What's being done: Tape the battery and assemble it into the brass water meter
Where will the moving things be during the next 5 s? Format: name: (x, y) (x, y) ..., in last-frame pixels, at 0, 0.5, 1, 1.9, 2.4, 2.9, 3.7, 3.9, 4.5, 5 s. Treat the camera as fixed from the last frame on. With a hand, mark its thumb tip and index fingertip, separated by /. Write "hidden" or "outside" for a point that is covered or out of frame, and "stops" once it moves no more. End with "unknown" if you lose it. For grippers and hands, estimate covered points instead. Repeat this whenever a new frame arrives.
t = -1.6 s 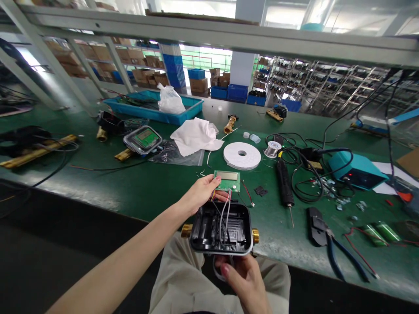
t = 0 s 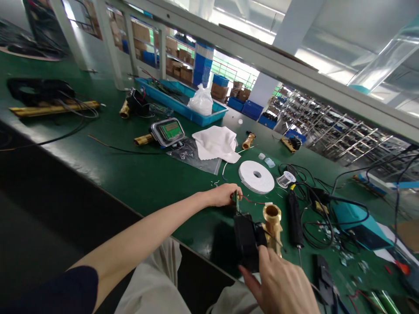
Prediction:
brass water meter with black housing: (258, 240) (235, 243) (235, 244) (237, 234) stops
left hand: (240, 205)/(241, 201) (226, 197)/(238, 195) (194, 249)/(200, 231) (221, 253)/(228, 220) (223, 254)/(228, 217) (222, 256)/(229, 219) (222, 256)/(229, 218) (222, 256)/(229, 219) (222, 254)/(229, 217) (233, 255)/(229, 216)
right hand: (251, 263)/(259, 267) (229, 268)/(228, 271) (227, 271)/(228, 270) (242, 287)/(234, 259) (246, 273)/(236, 251) (242, 277)/(234, 254) (248, 260)/(242, 247) (248, 257)/(243, 247) (243, 288)/(234, 266) (245, 289)/(235, 267)

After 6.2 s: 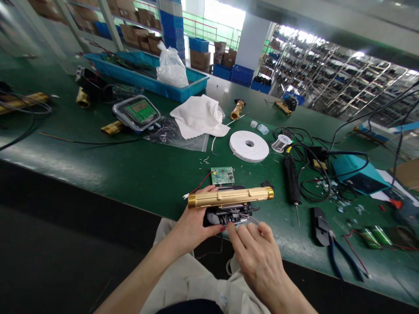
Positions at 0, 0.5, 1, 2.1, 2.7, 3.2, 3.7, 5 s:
small black plastic clamp plate: (264, 184) (264, 184) (264, 184) (267, 187) (264, 204) (264, 205) (262, 207) (259, 211)
left hand: (223, 225)/(220, 190) (224, 223)/(219, 191) (223, 222)/(220, 190) (214, 220)/(212, 189) (215, 221)/(214, 191) (216, 220)/(214, 190) (215, 221)/(213, 191) (217, 226)/(212, 190)
right hand: (242, 242)/(231, 224) (238, 259)/(228, 233) (232, 261)/(224, 241) (277, 200)/(268, 191) (267, 207)/(267, 211) (270, 207)/(268, 207) (264, 211)/(261, 204) (266, 213)/(265, 210)

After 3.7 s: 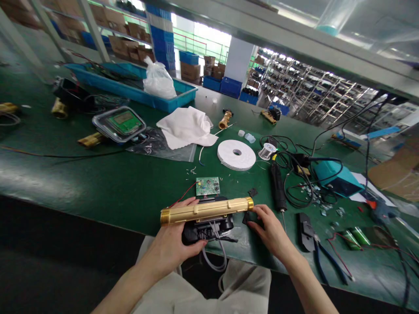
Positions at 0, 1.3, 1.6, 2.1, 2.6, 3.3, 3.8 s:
small black plastic clamp plate: (249, 217) (245, 222) (246, 220) (195, 253) (197, 236) (199, 231) (201, 229)
left hand: (201, 236)/(198, 204) (202, 241)/(198, 203) (202, 239)/(200, 203) (203, 245)/(198, 204) (201, 243)/(198, 205) (199, 240)/(199, 203) (183, 264)/(189, 246)
right hand: (251, 221)/(248, 213) (253, 224)/(253, 220) (251, 226)/(248, 220) (214, 266)/(205, 253) (209, 250)/(201, 237) (213, 248)/(203, 234) (208, 249)/(200, 234)

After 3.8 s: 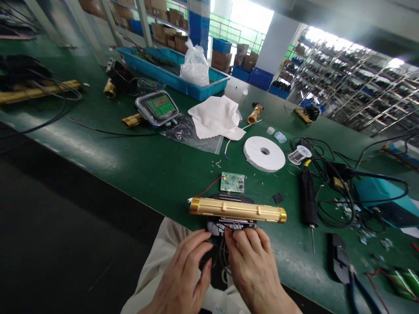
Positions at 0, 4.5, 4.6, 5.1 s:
black electric screwdriver: (308, 197) (380, 287) (379, 287) (377, 278)
left hand: (204, 258)/(213, 242) (251, 302)/(235, 236) (253, 305)/(235, 236) (248, 288)/(235, 238)
right hand: (232, 250)/(224, 231) outside outside outside

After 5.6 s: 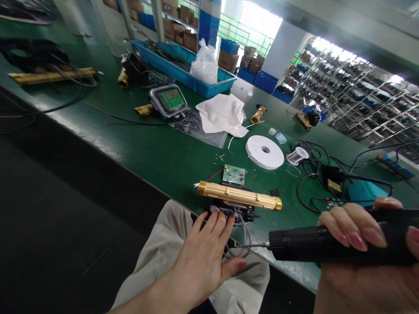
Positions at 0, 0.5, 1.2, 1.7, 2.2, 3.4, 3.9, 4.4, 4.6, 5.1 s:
black electric screwdriver: (344, 242) (348, 241) (336, 232) (338, 232) (337, 233) (334, 243) (335, 247) (332, 230) (331, 225) (303, 207)
left hand: (247, 260)/(235, 219) (233, 238)/(234, 217) (230, 241)/(233, 219) (231, 238)/(233, 219) (229, 237)/(233, 219) (228, 236)/(233, 219) (234, 239)/(232, 218) (234, 237)/(231, 218) (233, 238)/(232, 219) (232, 240)/(233, 219)
right hand: outside/(388, 210) outside/(394, 208) (376, 223)/(353, 200) (380, 225)/(356, 202) (387, 229)/(361, 203) (394, 248)/(369, 210) (401, 248)/(374, 212) unknown

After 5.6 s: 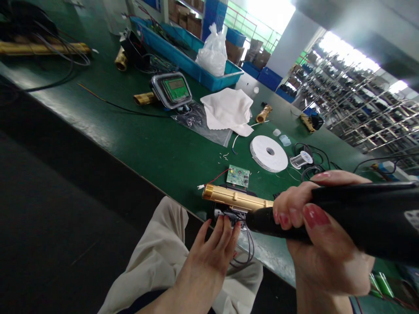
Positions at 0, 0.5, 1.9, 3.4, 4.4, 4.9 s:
black electric screwdriver: (340, 218) (341, 224) (355, 211) (373, 169) (371, 255) (364, 239)
right hand: (304, 204)/(324, 185) (300, 212)/(324, 202) (328, 208)/(333, 185) (362, 156)/(374, 152) outside (364, 224)/(383, 204)

